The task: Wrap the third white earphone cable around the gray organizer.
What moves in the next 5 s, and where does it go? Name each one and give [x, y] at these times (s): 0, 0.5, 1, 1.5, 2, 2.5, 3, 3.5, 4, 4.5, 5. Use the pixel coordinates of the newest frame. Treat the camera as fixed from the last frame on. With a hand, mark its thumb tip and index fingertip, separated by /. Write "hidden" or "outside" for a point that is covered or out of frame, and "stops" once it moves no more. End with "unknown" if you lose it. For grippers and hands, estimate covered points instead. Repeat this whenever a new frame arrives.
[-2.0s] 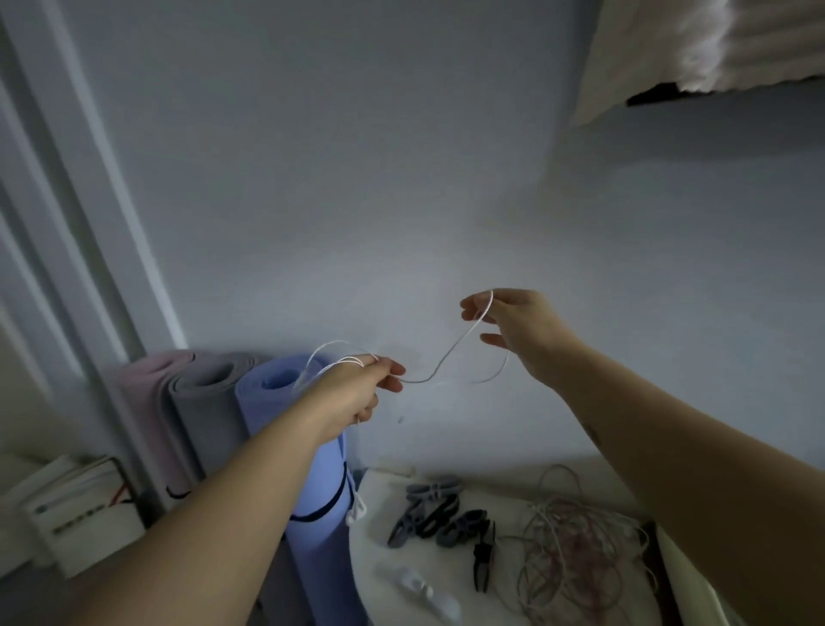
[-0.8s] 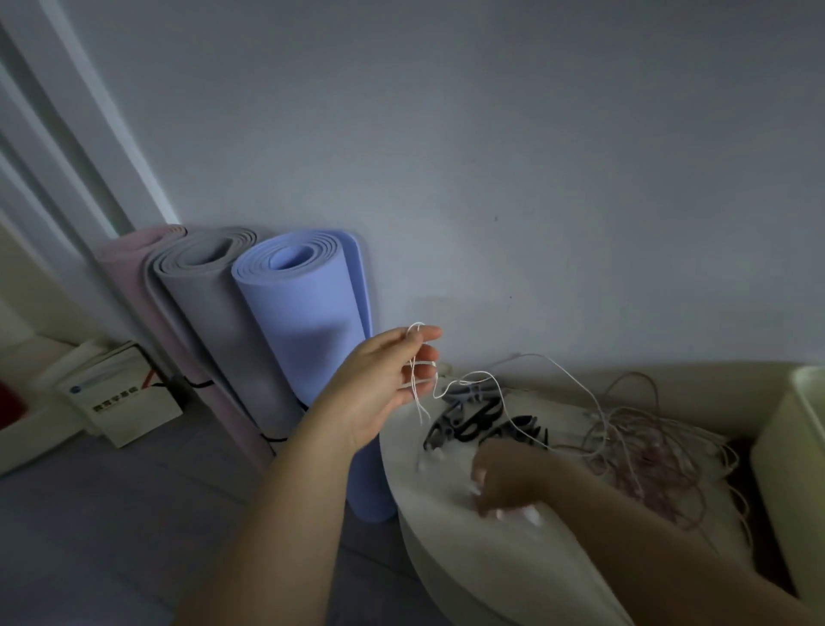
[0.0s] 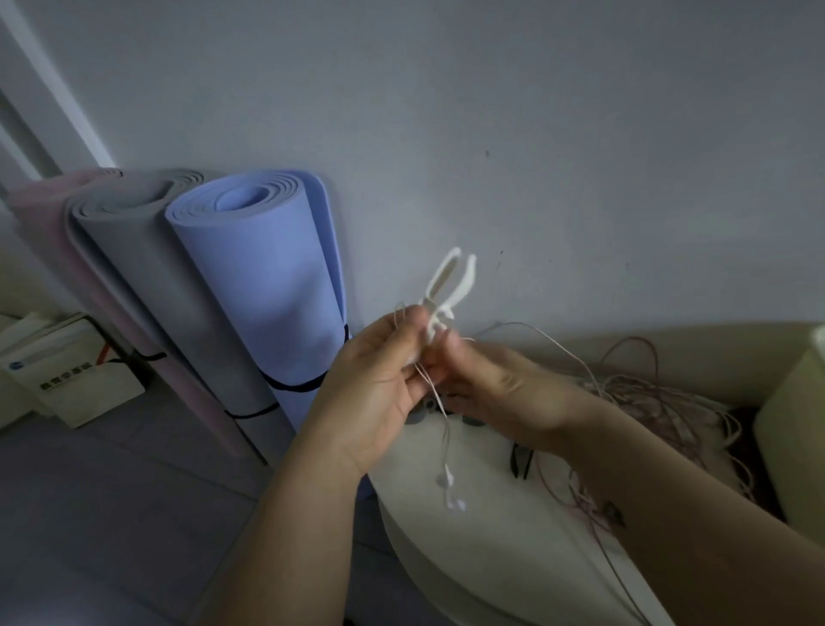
white wired earphones: [428, 383] [460, 366] [452, 326] [473, 353] [454, 348] [500, 358] [596, 390] [645, 463] [584, 442] [559, 432] [571, 434]
white cable organizer clip: [438, 307] [395, 352] [401, 347] [377, 317] [406, 388] [512, 408] [626, 477] [704, 579] [616, 462] [592, 443] [621, 447]
left hand: [424, 313]/[444, 316] [410, 358]/[414, 354] [403, 337]/[400, 342] [390, 324]/[394, 334] [416, 338]/[429, 348] [515, 386]/[538, 402] [648, 469]/[632, 442] [687, 549]/[675, 535] [583, 433]/[591, 435] [560, 417]/[566, 412] [589, 437]/[613, 429]
right hand: [423, 330]/[397, 366] [452, 331]/[442, 361] [472, 305]/[455, 328] [479, 294]/[456, 301] [452, 297]/[435, 314] [487, 312]/[474, 328] [585, 318]/[565, 335] [619, 387]/[612, 410] [604, 487]/[599, 471] [576, 467]/[565, 446] [590, 439]/[596, 458]

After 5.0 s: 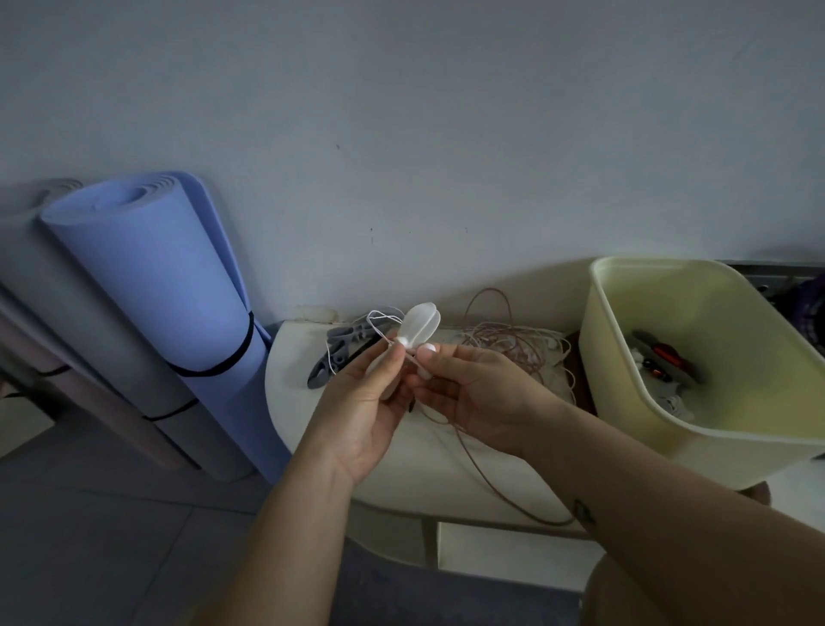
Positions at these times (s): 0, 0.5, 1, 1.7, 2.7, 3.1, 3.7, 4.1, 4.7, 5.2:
white wired earphones: [397, 346] [399, 350] [403, 346] [400, 349] [398, 352] [399, 354] [415, 396] [428, 409] [417, 391] [399, 369]
white cable organizer clip: [410, 338] [403, 350] [407, 344] [396, 340] [398, 350] [398, 347] [412, 397] [437, 413] [422, 387] [393, 358]
left hand: [407, 344]/[425, 337] [387, 335]/[413, 342] [402, 344]/[416, 346] [388, 335]/[407, 341] [403, 343]/[405, 347] [398, 343]/[405, 349] [429, 408]/[433, 401] [442, 432]/[421, 394] [431, 401]/[410, 363] [390, 355]/[401, 349]
right hand: [416, 350]/[415, 359] [411, 354]/[407, 359] [405, 357]/[407, 361] [402, 360]/[400, 347] [405, 356]/[402, 356] [403, 358]/[403, 361] [418, 375]/[394, 363] [444, 391]/[426, 390] [424, 368]/[415, 362] [413, 361]/[397, 368]

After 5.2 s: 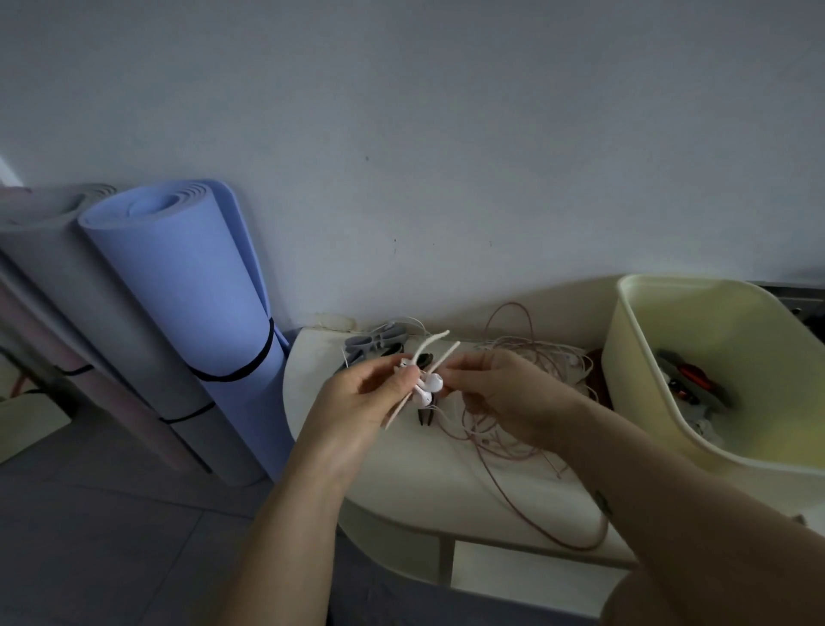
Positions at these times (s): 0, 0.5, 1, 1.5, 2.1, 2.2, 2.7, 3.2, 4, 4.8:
white wired earphones: [424, 382] [421, 355] [431, 357] [429, 355] [402, 362] [419, 362] [435, 398] [395, 344] [384, 380] [276, 113]
white cable organizer clip: [419, 372] [409, 353] [418, 361] [412, 356] [384, 357] [404, 362] [422, 394] [380, 347] [371, 375] [229, 95]
left hand: [416, 368]/[427, 363] [404, 352]/[412, 344] [414, 359]/[423, 346] [412, 353]/[421, 345] [383, 350]/[392, 349] [409, 354]/[402, 351] [429, 399]/[421, 378] [381, 350]/[398, 337] [376, 378]/[366, 357] [220, 100]/[246, 74]
right hand: [438, 375]/[422, 382] [415, 359]/[415, 378] [431, 355]/[425, 362] [442, 335]/[423, 353] [409, 405]/[406, 426] [423, 377]/[444, 407] [445, 366]/[451, 370] [398, 352]/[392, 364] [394, 352]/[393, 343] [340, 143]/[342, 160]

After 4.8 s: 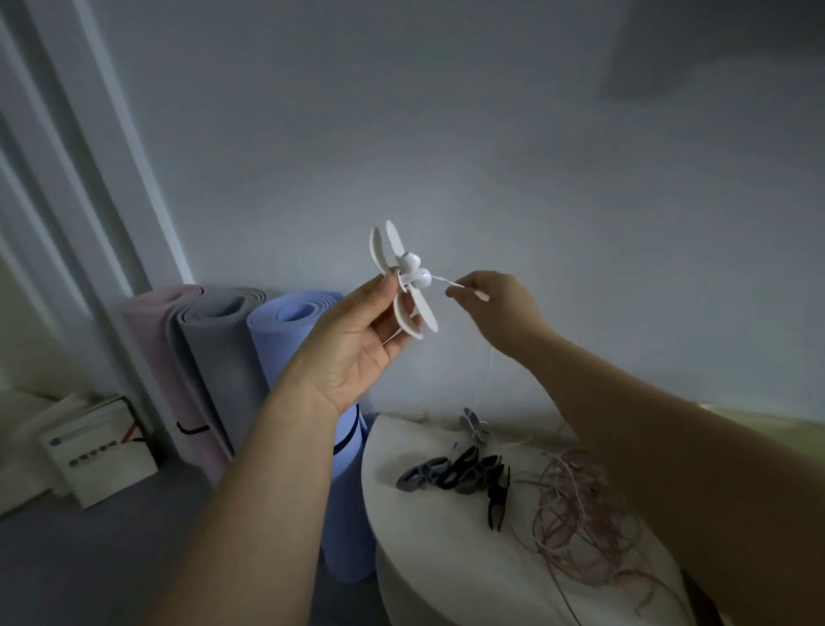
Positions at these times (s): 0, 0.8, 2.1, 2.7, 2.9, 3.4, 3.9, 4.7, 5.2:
white wired earphones: [416, 275] [479, 405] [502, 480] [454, 415] [444, 419] [467, 447] [509, 477] [434, 423] [475, 459]
white cable organizer clip: [402, 279] [472, 412] [493, 474] [448, 421] [437, 425] [460, 440] [501, 472] [427, 430] [465, 462]
left hand: [396, 281]/[416, 268] [470, 409]/[483, 398] [493, 477]/[501, 466] [445, 424]/[456, 409] [432, 423]/[440, 418] [465, 437]/[455, 424] [498, 480]/[502, 459] [427, 424]/[430, 424] [465, 455]/[470, 454]
right hand: [452, 287]/[449, 296] [503, 456]/[510, 482] [509, 430]/[516, 439] [466, 437]/[470, 470] [459, 451]/[461, 484] [466, 444]/[475, 457] [505, 415]/[520, 429] [458, 465]/[449, 468] [476, 436]/[485, 443]

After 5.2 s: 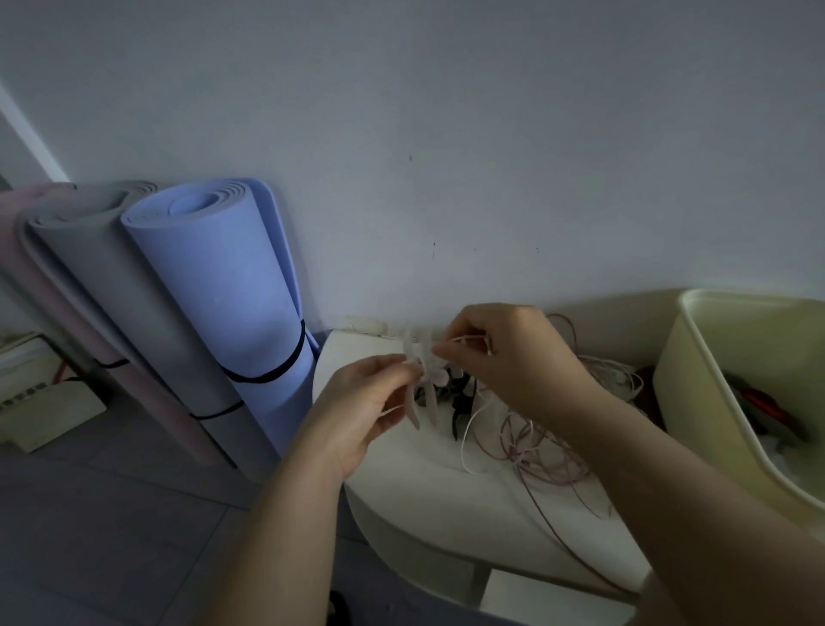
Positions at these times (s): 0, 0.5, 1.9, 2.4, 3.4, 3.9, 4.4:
white wired earphones: [432, 369] [455, 383] [375, 325] [444, 397] [410, 354] [450, 393] [370, 330]
white cable organizer clip: [420, 374] [443, 386] [369, 336] [434, 395] [399, 353] [438, 387] [364, 337]
left hand: [420, 366]/[426, 364] [439, 383]/[454, 376] [366, 332]/[375, 327] [432, 390]/[447, 384] [392, 352]/[399, 343] [435, 386]/[452, 373] [365, 333]/[374, 329]
right hand: [431, 342]/[443, 350] [451, 315]/[469, 339] [411, 367]/[401, 376] [449, 337]/[464, 347] [425, 353]/[424, 359] [456, 324]/[454, 345] [400, 379]/[394, 386]

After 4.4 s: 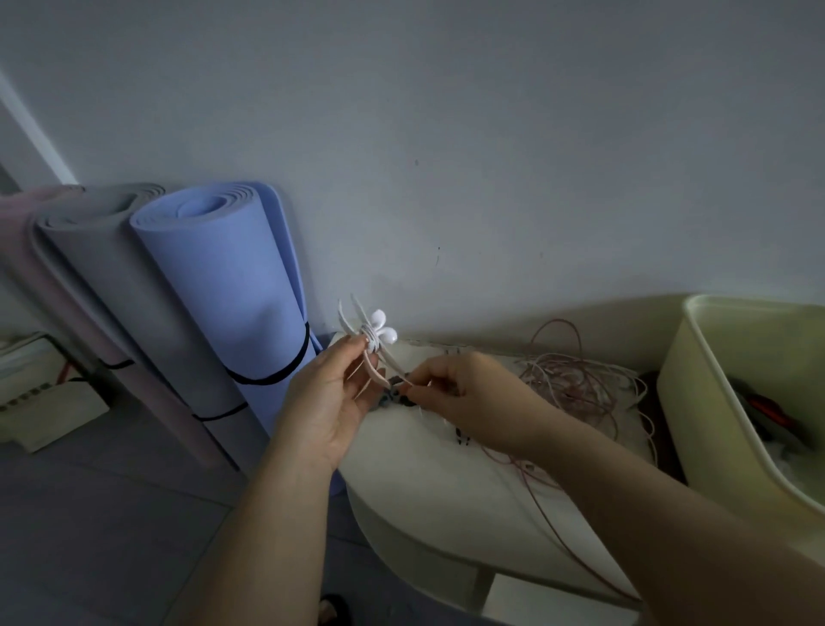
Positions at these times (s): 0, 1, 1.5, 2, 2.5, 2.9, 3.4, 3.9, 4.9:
white wired earphones: [375, 333] [399, 326] [417, 377] [458, 381] [368, 328] [441, 389] [427, 328] [408, 350] [450, 404]
white cable organizer clip: [369, 341] [393, 335] [407, 376] [449, 373] [361, 336] [432, 383] [421, 336] [393, 349] [449, 391]
left hand: [370, 336]/[379, 333] [390, 333]/[408, 317] [406, 368]/[417, 357] [457, 374]/[472, 356] [362, 334]/[369, 328] [427, 383]/[438, 371] [415, 335]/[441, 317] [399, 347]/[394, 341] [445, 393]/[460, 376]
right hand: [405, 382]/[399, 389] [414, 356]/[405, 378] [457, 316]/[451, 331] [475, 319]/[464, 337] [408, 361]/[413, 391] [453, 317]/[458, 338] [425, 347]/[428, 385] [434, 348]/[436, 367] [471, 344]/[451, 382]

